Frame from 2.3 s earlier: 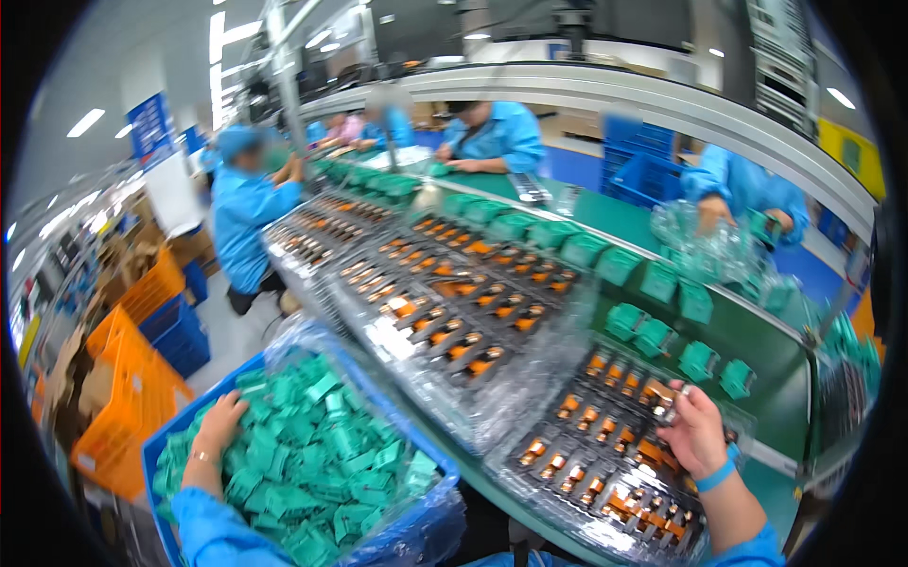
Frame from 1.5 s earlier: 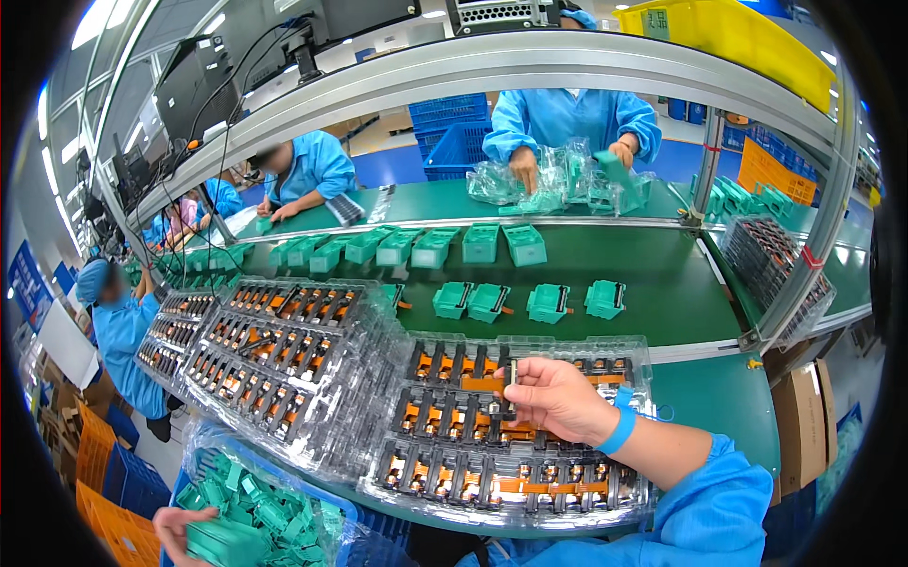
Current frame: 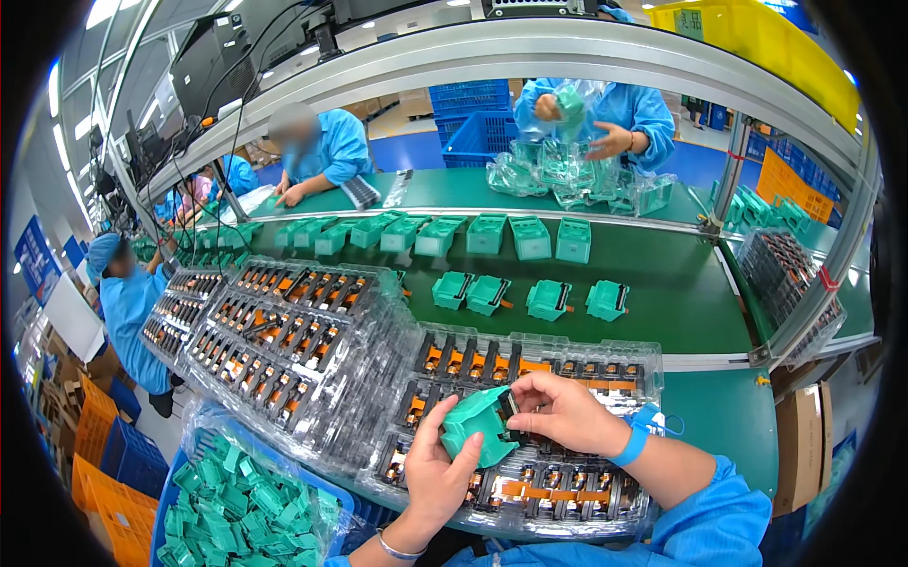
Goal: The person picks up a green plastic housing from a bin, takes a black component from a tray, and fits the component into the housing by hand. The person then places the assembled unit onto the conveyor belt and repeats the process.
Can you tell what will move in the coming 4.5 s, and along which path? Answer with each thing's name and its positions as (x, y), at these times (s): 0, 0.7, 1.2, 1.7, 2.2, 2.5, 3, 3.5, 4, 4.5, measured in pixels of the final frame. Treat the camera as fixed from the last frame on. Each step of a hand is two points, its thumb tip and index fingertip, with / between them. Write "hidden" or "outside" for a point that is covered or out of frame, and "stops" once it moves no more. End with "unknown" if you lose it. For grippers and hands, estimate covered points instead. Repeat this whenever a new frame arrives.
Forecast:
green plastic housing: (475, 428) (481, 433) (583, 361) (653, 294) (626, 302) stops
green plastic housing: hidden hidden hidden hidden hidden hidden hidden (208, 528) (291, 501) (451, 415)
black component with orange ribbon cable: (509, 408) (515, 420) (606, 358) (668, 297) (641, 303) stops
black component with orange ribbon cable: hidden hidden (575, 429) (575, 429) (564, 423) (571, 415) (518, 407) (503, 414) (512, 418) (544, 381)
left hand: (482, 437)/(454, 400) (484, 453)/(443, 404) (456, 440)/(447, 417) (455, 436)/(449, 421) (441, 455)/(436, 446) (361, 524)/(358, 518) (202, 530)/(188, 518) (219, 532)/(230, 522) (302, 498)/(296, 467) (429, 417)/(455, 403)
right hand: (511, 420)/(511, 398) (511, 432)/(523, 417) (614, 377)/(611, 369) (662, 293)/(671, 295) (594, 433)/(575, 429) (584, 411)/(573, 406) (524, 414)/(535, 396) (512, 422)/(515, 413) (514, 416)/(519, 409) (545, 382)/(547, 371)

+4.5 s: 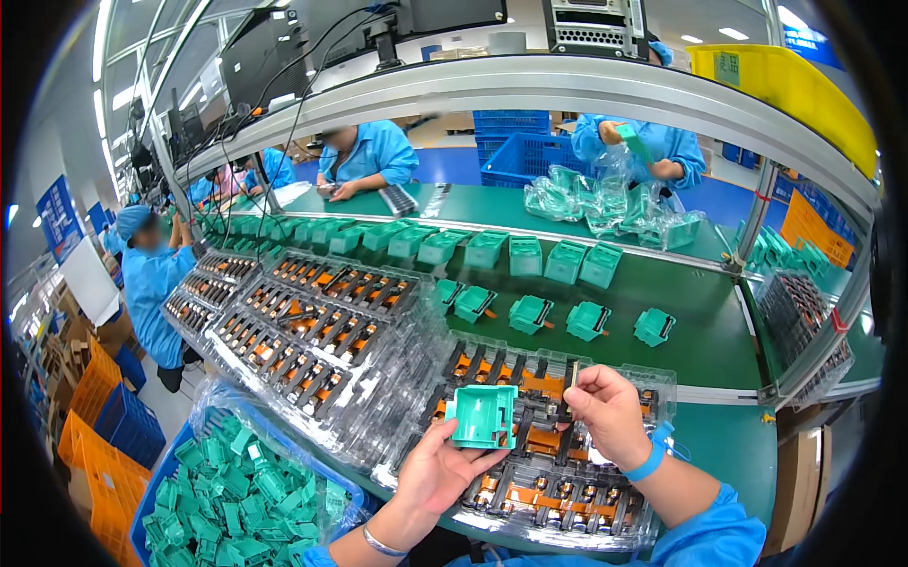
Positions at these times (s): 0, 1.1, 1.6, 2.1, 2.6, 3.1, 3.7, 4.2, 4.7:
green plastic housing: (482, 417) (502, 429) (513, 431) (623, 369) (672, 325) (641, 329) stops
black component with orange ribbon cable: (572, 393) (535, 422) (545, 424) (647, 369) (687, 329) (656, 331) stops
black component with orange ribbon cable: hidden hidden hidden (560, 443) (560, 443) (572, 431) (590, 375) (570, 393) (560, 406)
left hand: (456, 419)/(481, 409) (497, 460)/(476, 440) (499, 465)/(482, 439) (484, 462)/(469, 440) (263, 521)/(250, 507) (204, 538)/(186, 526) (158, 532)/(139, 513) (167, 529)/(161, 522) (189, 484)/(184, 458)
right hand: (570, 395)/(573, 385) (532, 432)/(539, 416) (536, 440)/(547, 426) (644, 386)/(647, 380) (680, 328)/(687, 328) (588, 426)/(573, 417) (592, 378)/(592, 379) (569, 402)/(571, 397) (560, 407)/(560, 408)

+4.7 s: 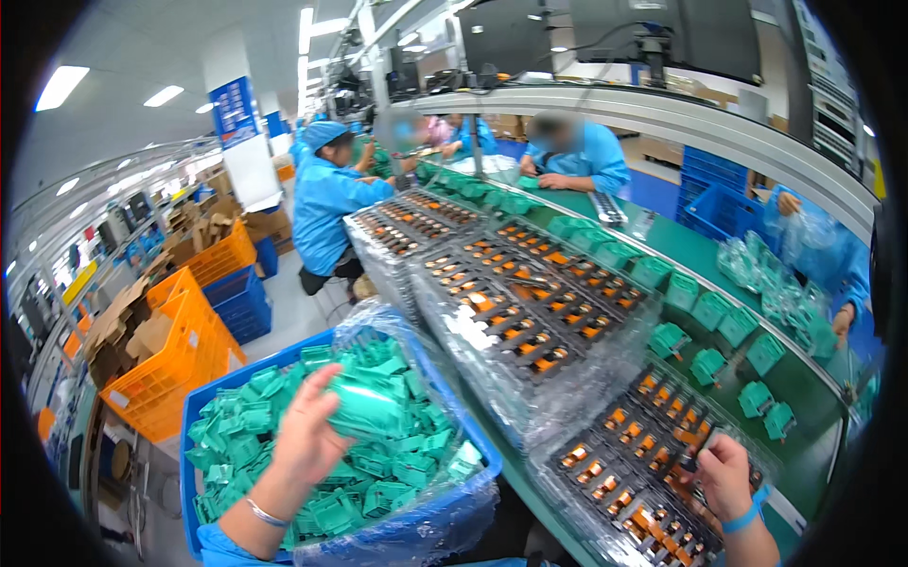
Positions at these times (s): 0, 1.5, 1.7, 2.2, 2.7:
green plastic housing: (366, 404) (651, 446) (651, 450) (651, 459) (704, 443)
black component with orange ribbon cable: (698, 454) (678, 442) (673, 445) (662, 460) (713, 448)
left hand: (331, 397)/(335, 369) (636, 468)/(628, 430) (636, 471)/(630, 432) (636, 479)/(633, 439) (631, 468)/(633, 430)
right hand: (702, 453)/(701, 454) (690, 458)/(695, 447) (684, 456)/(687, 447) (671, 468)/(673, 458) (720, 464)/(727, 449)

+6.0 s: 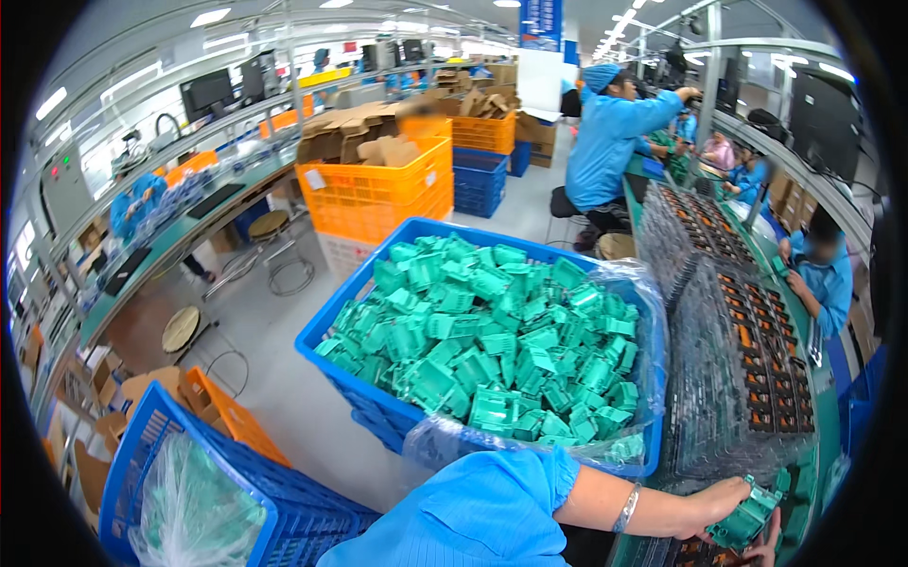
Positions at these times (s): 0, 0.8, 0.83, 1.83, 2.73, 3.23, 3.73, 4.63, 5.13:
green plastic housing: (746, 516) (751, 530) (749, 532) (741, 523) (740, 543) (734, 552) hidden hidden hidden
left hand: (750, 485)/(753, 496) (748, 508)/(746, 514) (743, 515)/(743, 519) (729, 521)/(736, 517) (726, 550)/(727, 544) (713, 563)/(726, 546) (696, 545)/(717, 531) (589, 400)/(601, 389) (600, 389)/(608, 378)
right hand: (747, 552)/(742, 556) (757, 560)/(756, 550) (757, 561)/(757, 550) (741, 561)/(750, 561) (737, 558)/(741, 556) (724, 566)/outside unknown

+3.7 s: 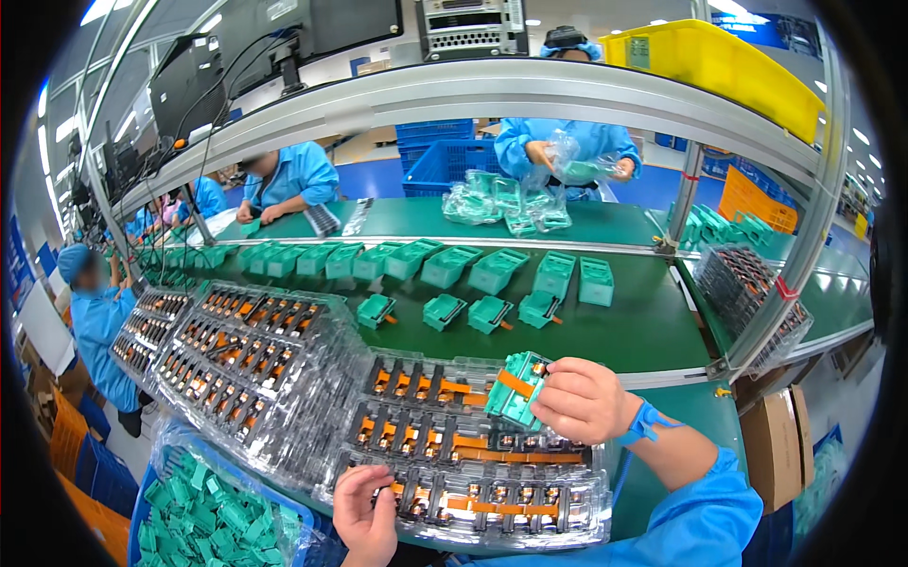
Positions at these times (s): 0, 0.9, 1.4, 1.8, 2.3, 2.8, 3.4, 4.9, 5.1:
green plastic housing: (518, 390) (577, 322) (511, 338) stops
green plastic housing: hidden hidden hidden hidden hidden (214, 522) (382, 439) (403, 444) (415, 424)
black component with orange ribbon cable: (541, 390) (595, 321) hidden hidden hidden hidden (510, 330) stops
black component with orange ribbon cable: (436, 384) (436, 384) (431, 391) (438, 379) (414, 402) (426, 408) (429, 412) (424, 428) (435, 414)
left hand: (388, 492)/(374, 472) (233, 561)/(221, 551) (228, 543)/(219, 533) (217, 535)/(207, 525) (264, 512)/(216, 492) (192, 522)/(210, 501) (363, 464)/(356, 445) (408, 482)/(374, 453) (404, 479)/(368, 448)
right hand: (543, 411)/(545, 408) (589, 311)/(594, 315) (442, 396)/(441, 384) (438, 376)/(449, 372) (429, 405)/(437, 394) (436, 401)/(434, 392) (439, 423)/(440, 400) (431, 440)/(438, 426) (459, 430)/(447, 419)

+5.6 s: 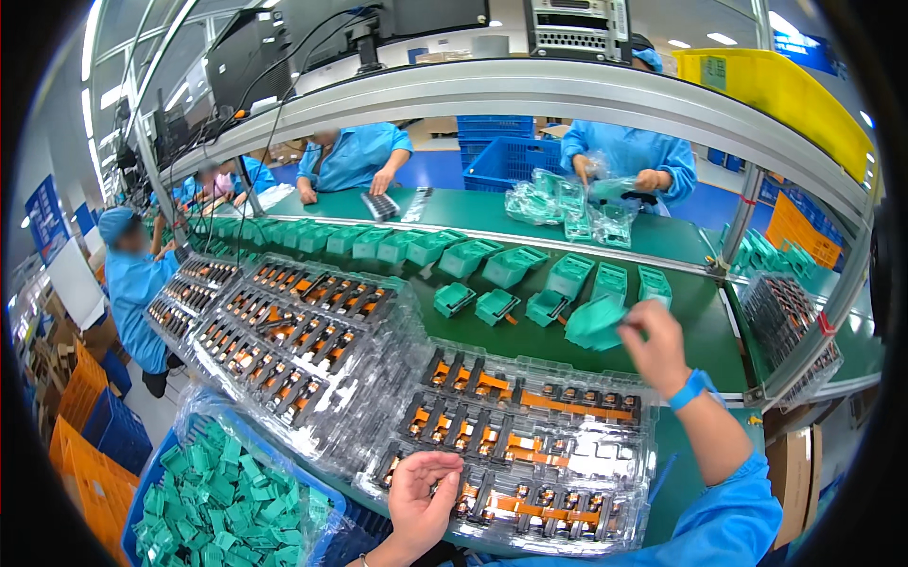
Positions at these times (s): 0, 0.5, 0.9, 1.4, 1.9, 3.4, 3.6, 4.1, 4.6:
green plastic housing: (596, 323) (634, 331) (601, 334) stops
green plastic housing: hidden hidden hidden hidden hidden (471, 419) (472, 415) (439, 406) (457, 423)
black component with orange ribbon cable: (623, 325) (648, 332) (606, 334) stops
black component with orange ribbon cable: (475, 376) (475, 376) (475, 376) (465, 380) (491, 381) (504, 426) (501, 427) (503, 396) (486, 406)
left hand: (455, 477)/(438, 456) (449, 477)/(438, 464) (439, 480)/(429, 471) (240, 536)/(229, 529) (237, 468)/(222, 458) (448, 465)/(435, 413) (456, 445)/(463, 430) (429, 437)/(424, 427) (450, 457)/(439, 439)
right hand: (624, 331)/(632, 321) (645, 329)/(650, 331) (516, 374)/(507, 356) (477, 390)/(480, 381) (496, 366)/(503, 362) (514, 415)/(498, 406) (516, 426)/(503, 417) (513, 405)/(517, 390) (495, 417)/(502, 403)

